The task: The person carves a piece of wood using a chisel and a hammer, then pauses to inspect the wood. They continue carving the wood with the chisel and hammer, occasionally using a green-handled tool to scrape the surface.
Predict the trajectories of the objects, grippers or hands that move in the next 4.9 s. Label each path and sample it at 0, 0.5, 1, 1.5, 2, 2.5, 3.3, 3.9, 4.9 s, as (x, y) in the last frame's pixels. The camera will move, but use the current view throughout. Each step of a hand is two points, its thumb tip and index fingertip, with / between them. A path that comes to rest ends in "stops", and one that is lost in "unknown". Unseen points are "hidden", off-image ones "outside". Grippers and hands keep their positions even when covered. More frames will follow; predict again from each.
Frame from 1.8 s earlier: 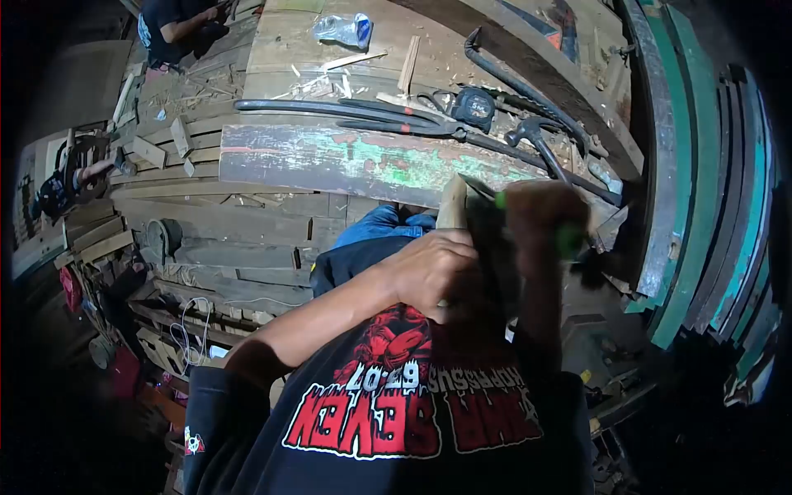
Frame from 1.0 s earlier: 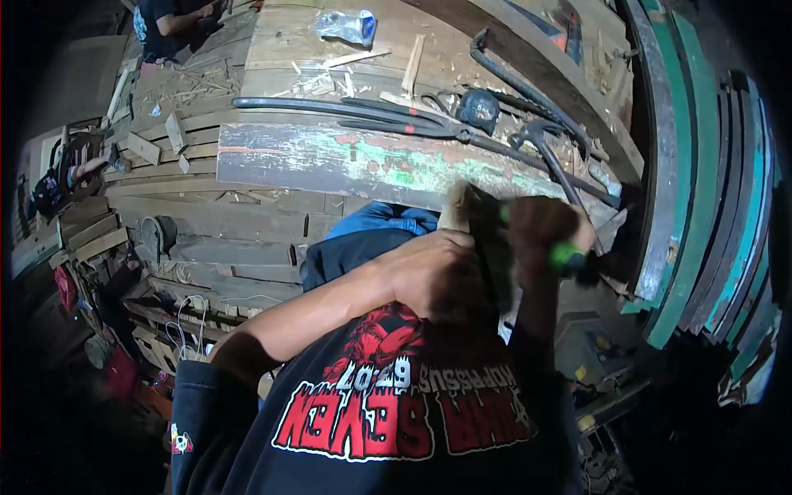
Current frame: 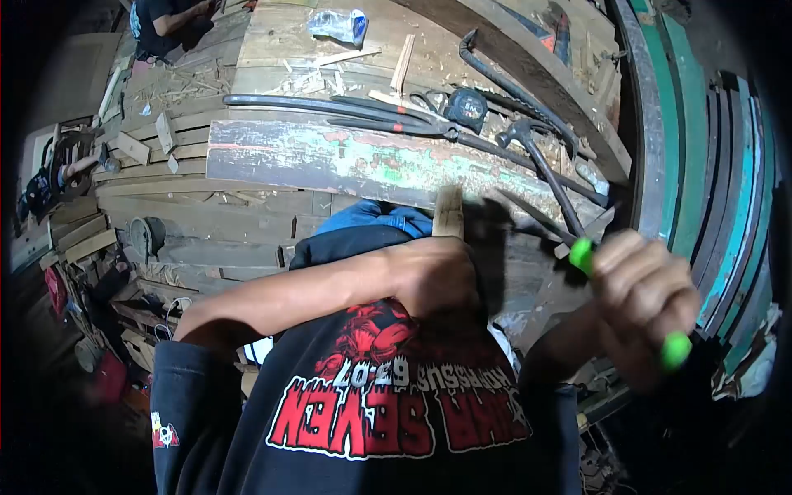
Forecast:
green-handled chisel: (587, 260) (568, 253) (510, 216) (527, 222) (548, 244) (604, 246) (594, 237) (557, 254) (593, 250)
carved wooden stick: (448, 230) (451, 231) (451, 231) (453, 232) (452, 234) (454, 231) (449, 215) (429, 196) (506, 193)
left hand: (438, 308)/(453, 299) (460, 313)/(467, 303) (455, 314)/(477, 303) (462, 316)/(475, 299) (462, 318)/(471, 304) (467, 316)/(482, 299) (477, 280)/(445, 277) (453, 211)/(444, 155) (475, 216)/(478, 179)
right hand: (642, 336)/(632, 323) (601, 292)/(591, 286) (545, 256)/(558, 250) (545, 259)/(569, 253) (582, 307)/(586, 278) (646, 350)/(649, 321) (637, 221)/(628, 243) (636, 257)/(605, 261) (644, 243)/(629, 251)

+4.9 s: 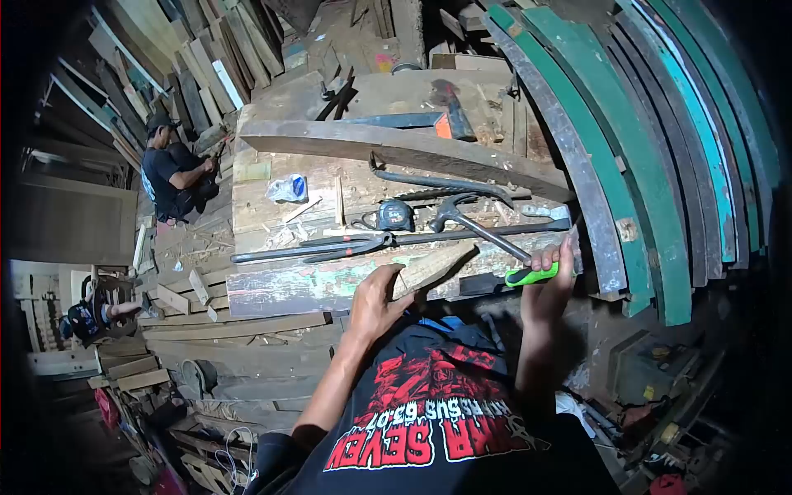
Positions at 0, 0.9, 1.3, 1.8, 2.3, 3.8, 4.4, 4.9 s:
green-handled chisel: (517, 277) (542, 282) (541, 284) (540, 288) (536, 291) (491, 286) (526, 257) (520, 255)
carved wooden stick: (431, 269) (422, 267) (441, 286) (451, 287) (415, 290) (429, 272) (406, 279) (405, 285)
left hand: (411, 296)/(401, 268) (422, 293)/(414, 259) (437, 301)/(444, 264) (460, 308)/(446, 271) (432, 310)/(411, 263) (458, 301)/(459, 298) (424, 300)/(381, 276) (416, 323)/(402, 328)
right hand: (570, 240)/(558, 257) (591, 248)/(581, 263) (594, 252)/(583, 264) (596, 256)/(581, 265) (589, 255)/(577, 271) (532, 260)/(517, 278) (586, 237)/(567, 249) (578, 225)/(563, 244)

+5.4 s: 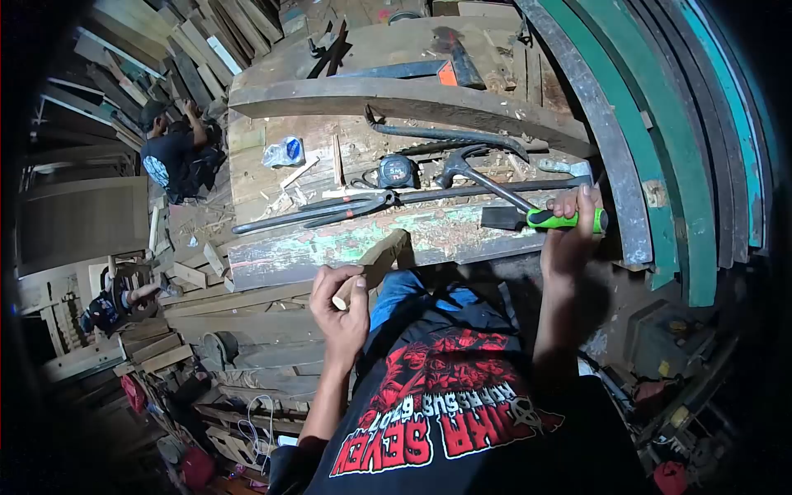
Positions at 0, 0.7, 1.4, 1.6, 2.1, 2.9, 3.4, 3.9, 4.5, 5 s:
green-handled chisel: (540, 219) (504, 240) (391, 251) (382, 268) (347, 277) (336, 286) (333, 281) (335, 266) (385, 244) (362, 251)
carved wooden stick: (372, 266) (391, 261) (362, 268) (363, 271) (355, 267) (351, 267) (347, 265) (348, 264) (357, 260) (362, 260)
left hand: (360, 280)/(359, 273) (398, 275)/(392, 289) (368, 295)/(360, 301) (379, 305)/(366, 306) (369, 292)/(357, 301) (363, 290)/(350, 299) (360, 289)/(345, 299) (359, 293)/(349, 297) (368, 284)/(357, 293) (377, 288)/(362, 296)
right hand: (586, 187)/(578, 205) (558, 262)/(549, 292) (403, 268)/(426, 274) (404, 350)/(451, 339) (337, 356)/(392, 361) (318, 341)/(369, 348) (333, 343)/(358, 325) (333, 286)/(355, 298) (386, 286)/(404, 277) (395, 273)/(402, 274)

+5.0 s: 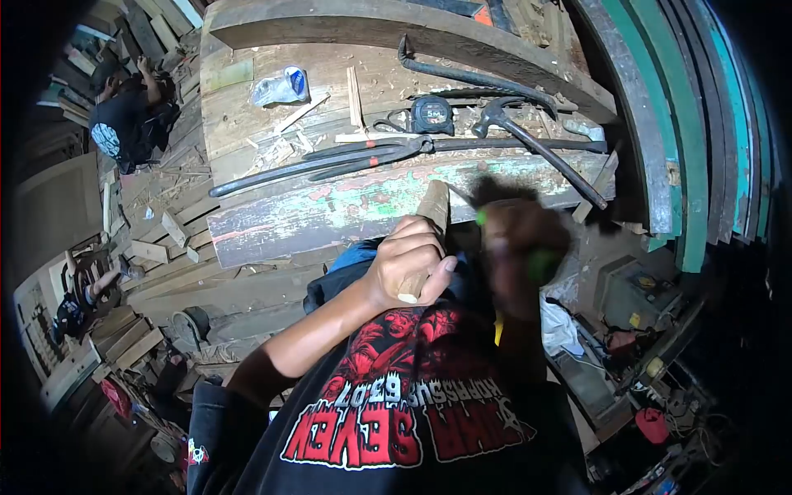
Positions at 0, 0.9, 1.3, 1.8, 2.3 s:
green-handled chisel: (488, 220) (474, 247) (597, 261) (507, 241) (499, 229)
right hand: (549, 250)/(547, 250) (513, 257)/(509, 241) (657, 340)/(645, 333) (563, 267)/(561, 283) (540, 242)/(548, 259)

